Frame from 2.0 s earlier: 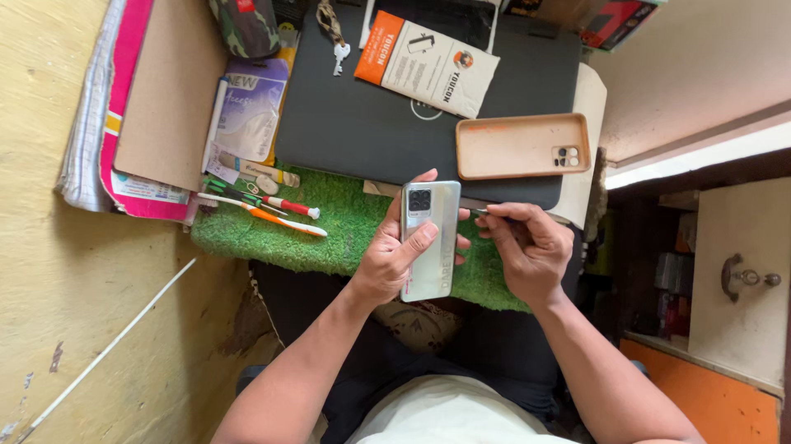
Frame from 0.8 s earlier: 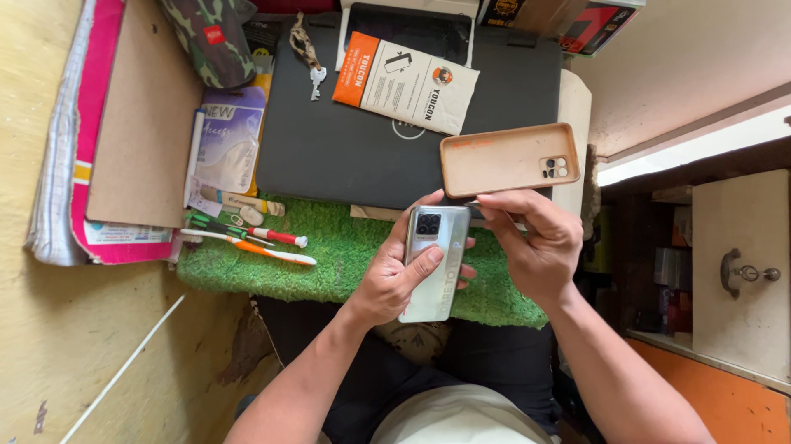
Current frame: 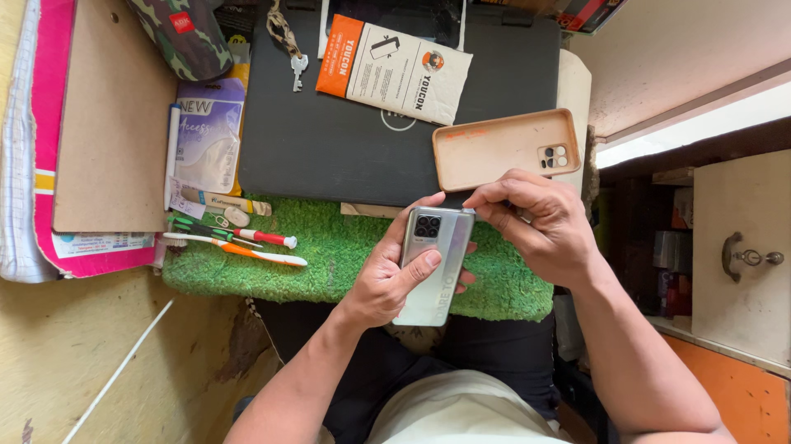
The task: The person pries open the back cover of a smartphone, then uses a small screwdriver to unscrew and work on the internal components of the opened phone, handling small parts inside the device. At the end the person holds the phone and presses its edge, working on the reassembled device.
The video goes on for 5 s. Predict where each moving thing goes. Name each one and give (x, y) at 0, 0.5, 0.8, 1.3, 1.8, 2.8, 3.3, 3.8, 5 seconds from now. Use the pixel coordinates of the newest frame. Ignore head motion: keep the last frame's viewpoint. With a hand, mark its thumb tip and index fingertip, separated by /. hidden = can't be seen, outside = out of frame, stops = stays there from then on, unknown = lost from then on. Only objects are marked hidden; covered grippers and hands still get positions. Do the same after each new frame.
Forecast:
smartphone body: (433, 266) (434, 269) (436, 271) (441, 278) (440, 279) (433, 266) (428, 259) (390, 222) (362, 232)
phone back cover, silver outside and grey inside: (433, 266) (434, 269) (436, 271) (441, 278) (440, 279) (433, 266) (428, 259) (390, 222) (362, 227)
small metal pry tool: (470, 211) (474, 213) (478, 216) (491, 230) (494, 232) (480, 213) (466, 226) (443, 267) (438, 269)
left hand: (436, 253)/(440, 196) (433, 252)/(441, 213) (439, 253)/(443, 214) (447, 258)/(451, 221) (443, 258)/(449, 219) (439, 258)/(431, 197) (430, 236)/(415, 184) (380, 197)/(358, 156) (300, 232)/(303, 174)
right hand: (483, 211)/(474, 207) (489, 212)/(478, 210) (510, 221)/(485, 214) (529, 231)/(499, 231) (521, 237)/(501, 232) (499, 212)/(489, 206) (475, 226)/(474, 225) (452, 263)/(452, 265) (443, 279)/(448, 271)

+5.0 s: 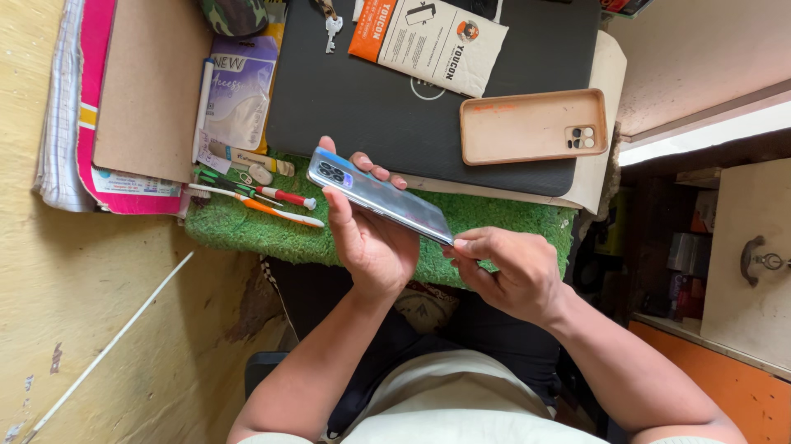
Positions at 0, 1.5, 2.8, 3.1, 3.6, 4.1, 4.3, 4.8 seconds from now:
smartphone body: (381, 201) (430, 225) (415, 227) (411, 233) (403, 232) (425, 251) (433, 262) (434, 269)
phone back cover, silver outside and grey inside: (381, 196) (436, 223) (445, 186) (456, 185) (529, 127) stops
small metal pry tool: (452, 245) hidden (497, 178) (503, 168) (559, 68) (519, 157) (504, 193) (465, 214)
left hand: (321, 193)/(327, 139) (473, 269)/(412, 178) (418, 245)/(399, 157) (408, 239)/(437, 191) (405, 232)/(422, 167) (437, 240)/(451, 214) (445, 238)/(454, 201) (451, 247)/(453, 206)
right hand: (456, 255)/(462, 247) (476, 250)/(486, 245) (500, 206)/(488, 182) (498, 195)/(493, 168) (571, 89)/(553, 75) (552, 153)/(531, 149) (509, 206)/(507, 181) (473, 229)/(470, 213)

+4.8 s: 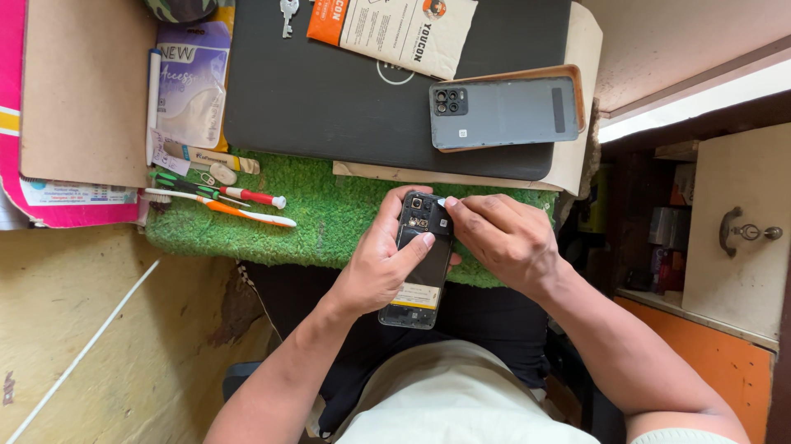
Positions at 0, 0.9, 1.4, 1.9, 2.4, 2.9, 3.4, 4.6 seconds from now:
right hand: (454, 217)/(450, 201) (457, 218)/(452, 200) (453, 211)/(451, 196) (457, 230)/(448, 199) (454, 219)/(451, 199) (455, 200)/(452, 193) (450, 204)/(450, 196) (455, 207)/(460, 201)

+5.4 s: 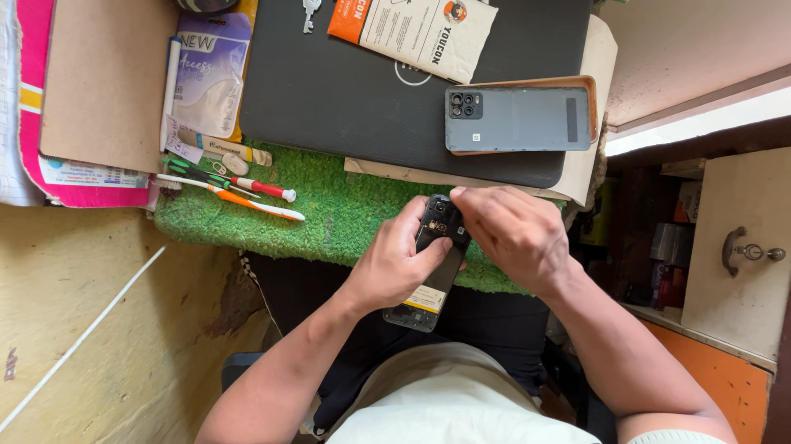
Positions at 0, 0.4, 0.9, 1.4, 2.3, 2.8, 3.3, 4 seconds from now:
smartphone body: (429, 264) (425, 265) (425, 267) (427, 266) (443, 241) (425, 235) (429, 241) (420, 244)
small metal pry tool: hidden (442, 199) (440, 200) (444, 201) (490, 184) (496, 204) (489, 215) (493, 227)
left hand: (449, 242)/(448, 218) (446, 239)/(445, 217) (447, 241)/(441, 217) (448, 242)/(445, 215) (460, 244)/(471, 184) (456, 267)/(462, 204) (452, 274)/(457, 215) (445, 282)/(461, 226)
right hand: (462, 204)/(457, 188) (457, 215)/(448, 198) (460, 221)/(448, 197) (462, 218)/(450, 200) (502, 192)/(499, 174) (504, 210)/(500, 195) (495, 220)/(498, 210) (503, 230)/(499, 218)

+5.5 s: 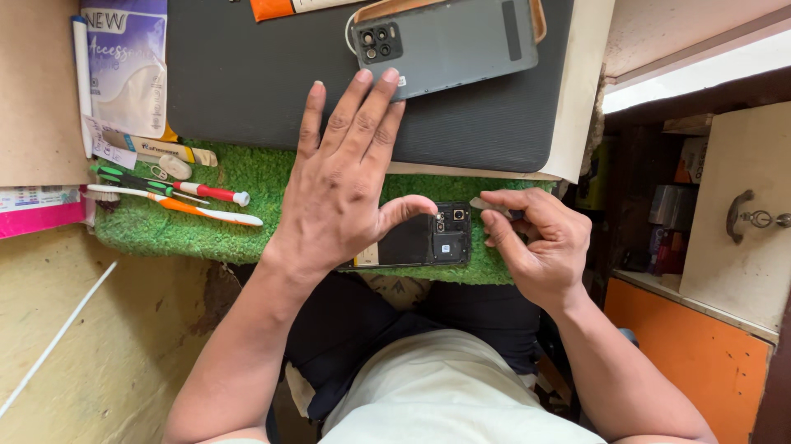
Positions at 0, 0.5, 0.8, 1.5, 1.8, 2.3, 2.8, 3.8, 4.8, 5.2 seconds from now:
small metal pry tool: (483, 205) (475, 211) (477, 206) (500, 197) (499, 192) (500, 192) (498, 193) (468, 182) stops
red screwdriver with white cap: (210, 192) (210, 192) (210, 192) (210, 192) (210, 192) (210, 192) (210, 192) (210, 192) (268, 185) (487, 198)
left hand: (438, 212)/(398, 101) (448, 252)/(444, 209) (451, 244)/(447, 210) (474, 221)/(457, 217) (474, 216)/(457, 214) (463, 201)/(460, 194) (457, 211)/(453, 209) (342, 188)/(332, 195) (275, 174)/(267, 165) (477, 222)/(459, 185)
right hand: (487, 213)/(486, 197) (481, 218)/(485, 208) (484, 211)/(487, 205) (506, 202)/(508, 190) (504, 199)/(507, 187) (504, 200)/(505, 188) (503, 200)/(505, 188) (488, 193)/(475, 170) (525, 173)/(528, 162) (471, 200)/(506, 135)

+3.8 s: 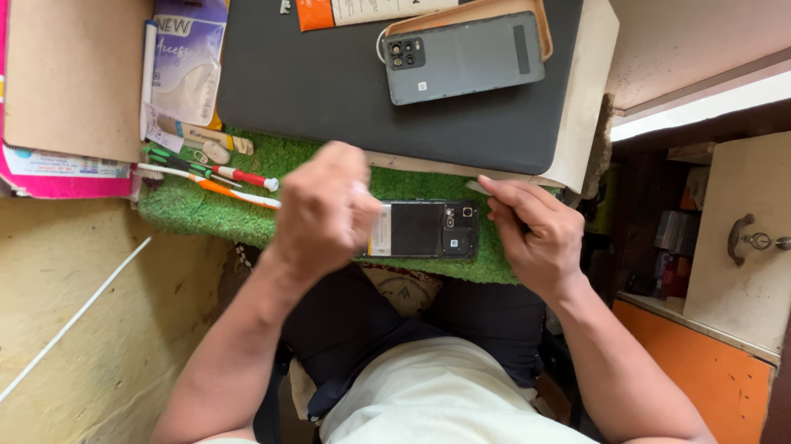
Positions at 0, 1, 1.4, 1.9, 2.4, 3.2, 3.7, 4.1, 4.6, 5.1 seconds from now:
red screwdriver with white cap: (245, 178) (299, 170) (495, 192) (528, 193) (508, 206) (506, 201) (504, 197) (501, 197) (508, 196) (529, 190)
left hand: (362, 185)/(352, 191) (303, 166)/(298, 155) (485, 219)/(470, 183) (455, 267)/(454, 194) (454, 267)/(455, 196) (458, 266)/(456, 196) (472, 242)/(466, 202) (475, 211)/(472, 203) (486, 193)/(476, 196) (480, 194)/(474, 195)
right hand: (496, 201)/(485, 178) (532, 181)/(534, 169) (480, 203)/(515, 140) (499, 206)/(549, 161) (495, 209)/(517, 181) (496, 201)/(512, 174) (515, 202)/(513, 169) (504, 201)/(512, 172) (514, 198)/(520, 167) (530, 188)/(551, 162)

